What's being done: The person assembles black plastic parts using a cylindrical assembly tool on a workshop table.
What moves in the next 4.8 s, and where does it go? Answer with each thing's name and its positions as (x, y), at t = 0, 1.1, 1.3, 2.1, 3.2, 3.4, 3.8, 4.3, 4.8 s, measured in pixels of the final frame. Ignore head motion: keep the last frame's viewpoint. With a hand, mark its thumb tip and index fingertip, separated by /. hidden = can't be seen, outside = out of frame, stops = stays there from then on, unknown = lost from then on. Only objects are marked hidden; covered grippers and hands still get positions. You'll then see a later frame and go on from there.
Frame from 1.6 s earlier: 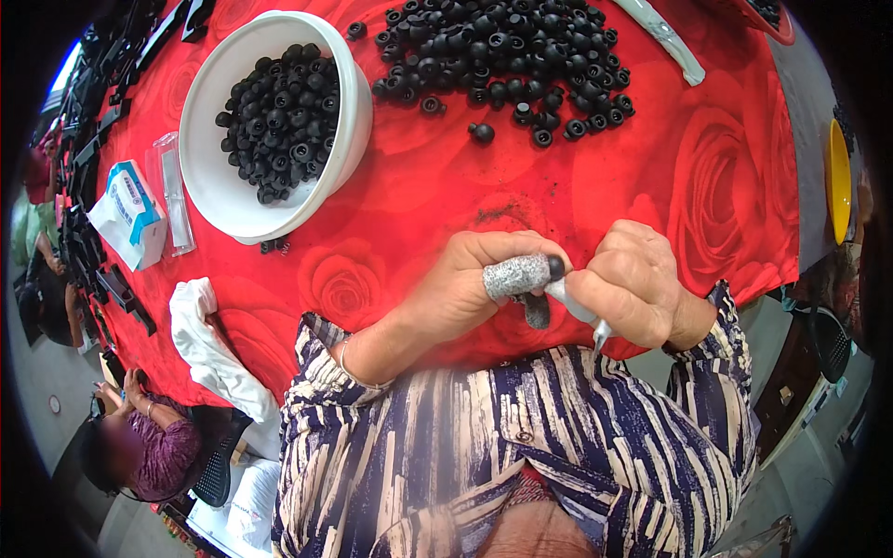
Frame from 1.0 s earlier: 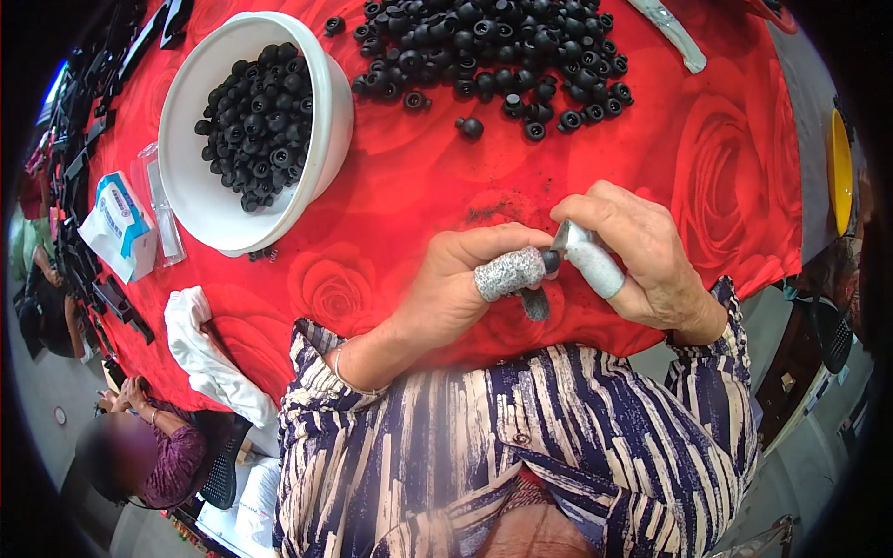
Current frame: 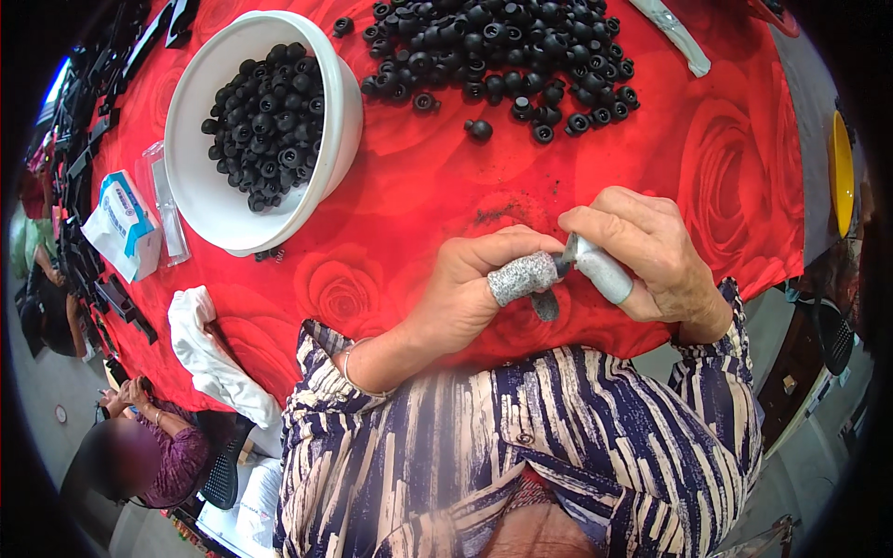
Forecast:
small knife with white-wrapped handle: (573, 247) (634, 252) (637, 240) (613, 244) (596, 304) (607, 328) (608, 343) (593, 335) (570, 237)
round black plastic cap: (480, 130) (480, 130) (480, 130) (531, 214) (547, 272) (553, 286) (554, 284) (548, 274) (543, 259)
left hand: (544, 271)/(565, 252) (542, 271)/(558, 248) (278, 187)/(235, 151) (527, 232)/(526, 202) (537, 275)/(553, 258) (536, 297)/(556, 272) (545, 293)/(558, 276) (538, 285)/(554, 266) (534, 272)/(551, 249)
right hand: (579, 261)/(573, 227) (585, 253)/(591, 194) (597, 229)/(609, 172) (571, 241)/(577, 199) (559, 278)/(554, 247) (564, 298)/(558, 269) (573, 299)/(568, 276) (583, 296)/(565, 267) (575, 254)/(561, 225)

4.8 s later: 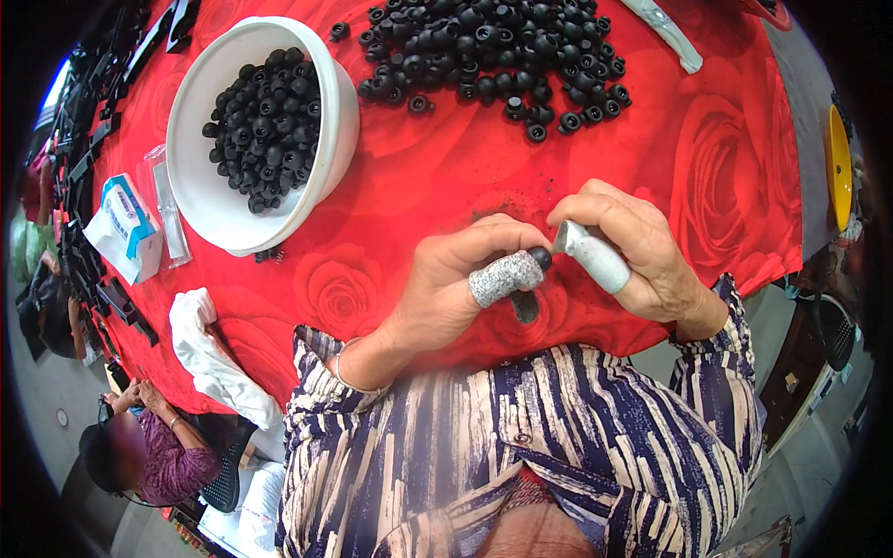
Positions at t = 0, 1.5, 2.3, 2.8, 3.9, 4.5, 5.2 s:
small knife with white-wrapped handle: (567, 236) (519, 279) (586, 238) (540, 239) (548, 269) (575, 270) (571, 259)
round black plastic cap: (540, 258) (458, 225) (466, 205) (490, 199) (511, 230) (531, 262) (530, 256)
left hand: (531, 270)/(548, 248) (459, 228)/(477, 214) (458, 218)/(462, 192) (479, 217)/(486, 192) (496, 227)/(520, 205) (504, 247)/(539, 241) (516, 248)/(534, 258)
right hand: (572, 253)/(557, 224) (526, 274)/(508, 241) (591, 272)/(617, 210) (556, 261)/(556, 229) (523, 248)/(525, 222) (528, 278)/(524, 242) (535, 272)/(537, 239)

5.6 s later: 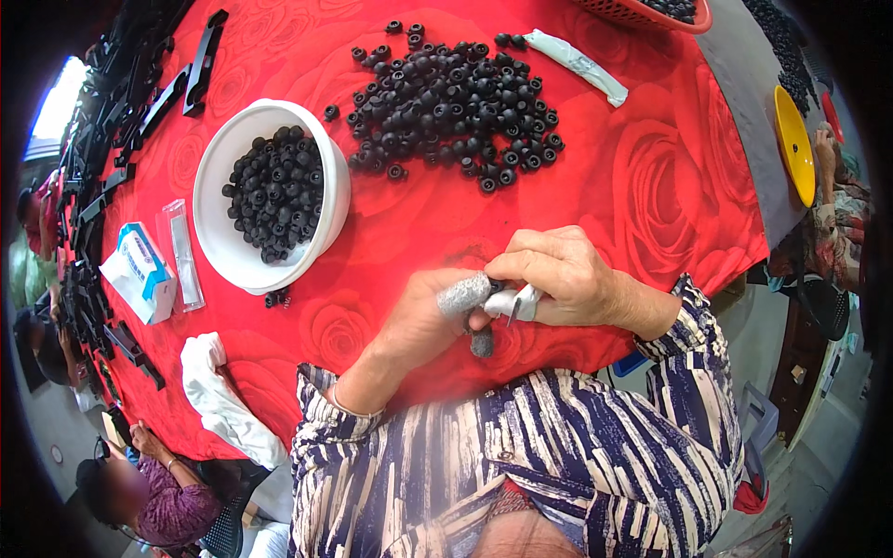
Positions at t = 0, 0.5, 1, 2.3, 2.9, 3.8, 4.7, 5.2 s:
small knife with white-wrapped handle: (523, 299) (529, 295) (531, 310) (506, 262) (508, 270) (542, 304) (510, 262) (511, 269)
round black plastic cap: (494, 285) (495, 290) (496, 295) (493, 284) (497, 288) (515, 268) (498, 276) (500, 288)
left hand: (481, 283)/(498, 290) (484, 288)/(498, 286) (481, 302)/(500, 298) (484, 293)/(499, 270) (487, 296)/(502, 275) (502, 274)/(521, 268) (486, 288)/(502, 265) (490, 297)/(505, 276)
right hand: (497, 297)/(494, 268) (497, 313)/(492, 281) (497, 310)/(487, 281) (513, 276)/(508, 258) (517, 282)/(510, 266) (519, 282)/(510, 257) (523, 270)/(511, 256) (521, 273)/(512, 262)

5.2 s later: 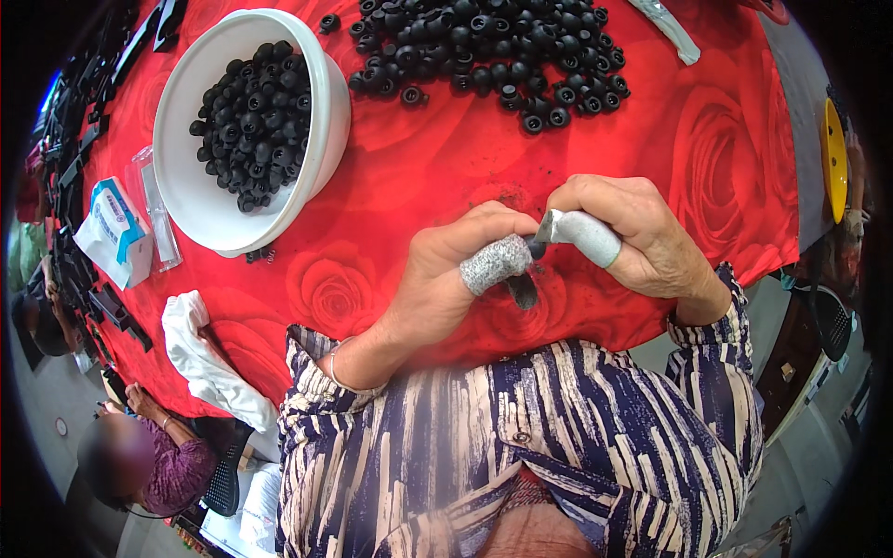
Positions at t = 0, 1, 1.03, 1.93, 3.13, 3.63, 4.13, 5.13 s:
small knife with white-wrapped handle: (551, 226) (570, 275) (575, 277) (577, 235) (581, 279) (586, 266) (604, 293) (590, 290)
round black plastic cap: (534, 247) (542, 231) (541, 230) hidden hidden hidden hidden hidden
round black plastic cap: hidden hidden hidden hidden (545, 264) (550, 255) (555, 282) (549, 266)
left hand: (522, 258)/(541, 233) (528, 239)/(553, 227) (527, 239)/(552, 227) (424, 110)/(418, 78) (535, 280)/(555, 264) (532, 262)/(550, 256) (537, 282)/(553, 271) (533, 263)/(548, 255)
right hand: (564, 234)/(553, 218) (540, 250)/(544, 228) (542, 251)/(548, 231) (550, 220)/(565, 205) (544, 280)/(541, 248) (546, 276)/(546, 240) (558, 300)/(555, 271) (550, 290)/(539, 248)

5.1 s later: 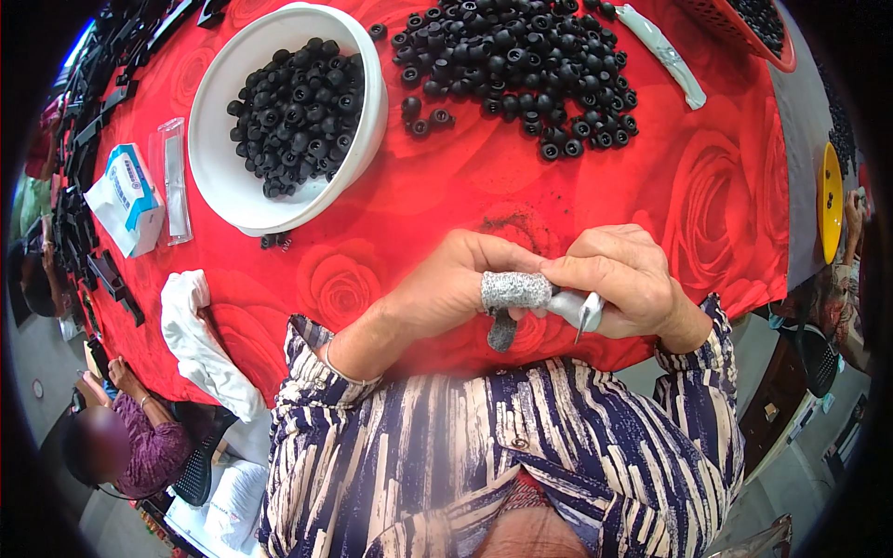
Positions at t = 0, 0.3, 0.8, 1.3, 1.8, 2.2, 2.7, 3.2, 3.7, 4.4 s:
small knife with white-wrapped handle: (589, 310) (577, 309) (575, 239) (563, 240) (560, 249) (578, 232) (569, 242) (578, 285) (592, 319) (580, 242)
round black plastic cap: (553, 286) (542, 264) (533, 244) (544, 260) (542, 258) (541, 256) (537, 251) (545, 255) (553, 275) (548, 260)
left hand: (538, 282)/(552, 277) (535, 273)/(556, 257) (522, 255)/(544, 235) (530, 268)/(549, 243) (528, 263)/(550, 242) (522, 259)/(552, 240) (514, 256)/(545, 234) (528, 257)/(549, 237) (539, 285)/(557, 267) (538, 276)/(553, 248)
right hand: (551, 308)/(547, 267) (547, 286)/(553, 249) (576, 261)/(567, 230) (567, 254)/(568, 239) (565, 266)/(563, 243) (578, 243)/(574, 224) (569, 259)/(571, 229) (551, 277)/(555, 234) (554, 293)/(555, 254) (578, 264)/(574, 224)

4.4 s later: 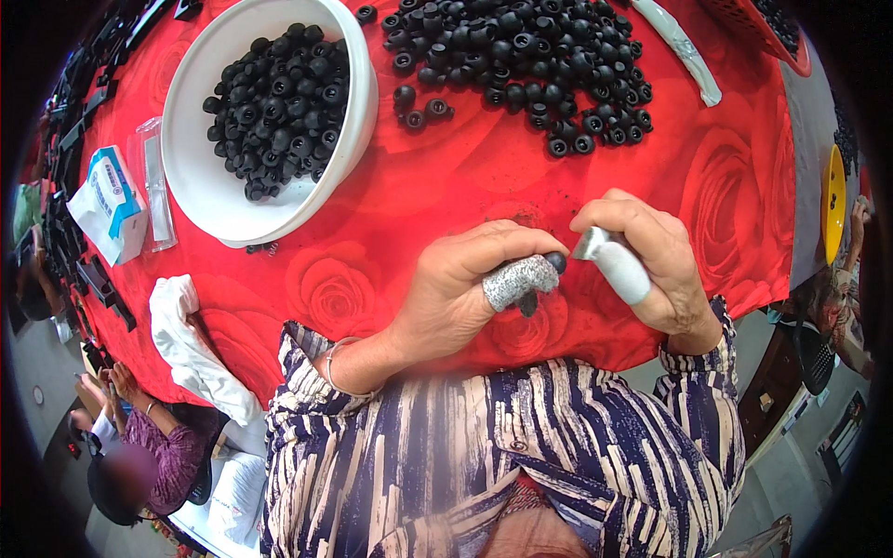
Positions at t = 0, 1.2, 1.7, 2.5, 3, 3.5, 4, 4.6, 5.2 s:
small knife with white-wrapped handle: (589, 244) (575, 261) (588, 272) (580, 282) (597, 306) (615, 323) (600, 319) (605, 326) (600, 345)
round black plastic cap: (554, 262) (559, 277) (550, 245) (551, 249) (555, 282) (557, 297) (558, 287) stops
left hand: (543, 279)/(559, 249) (546, 285)/(566, 261) (528, 256)/(553, 231) (536, 259)/(560, 237) (535, 282)/(557, 262) (539, 292)/(555, 283) (539, 286)/(561, 267) (541, 286)/(562, 271) (546, 292)/(565, 270)
right hand: (586, 267)/(583, 225) (583, 282)/(576, 261) (571, 270)/(579, 230) (555, 271)/(561, 237) (553, 301)/(559, 267) (552, 313)/(560, 282) (550, 299)/(562, 263) (559, 294)/(561, 266) (583, 304)/(571, 273)

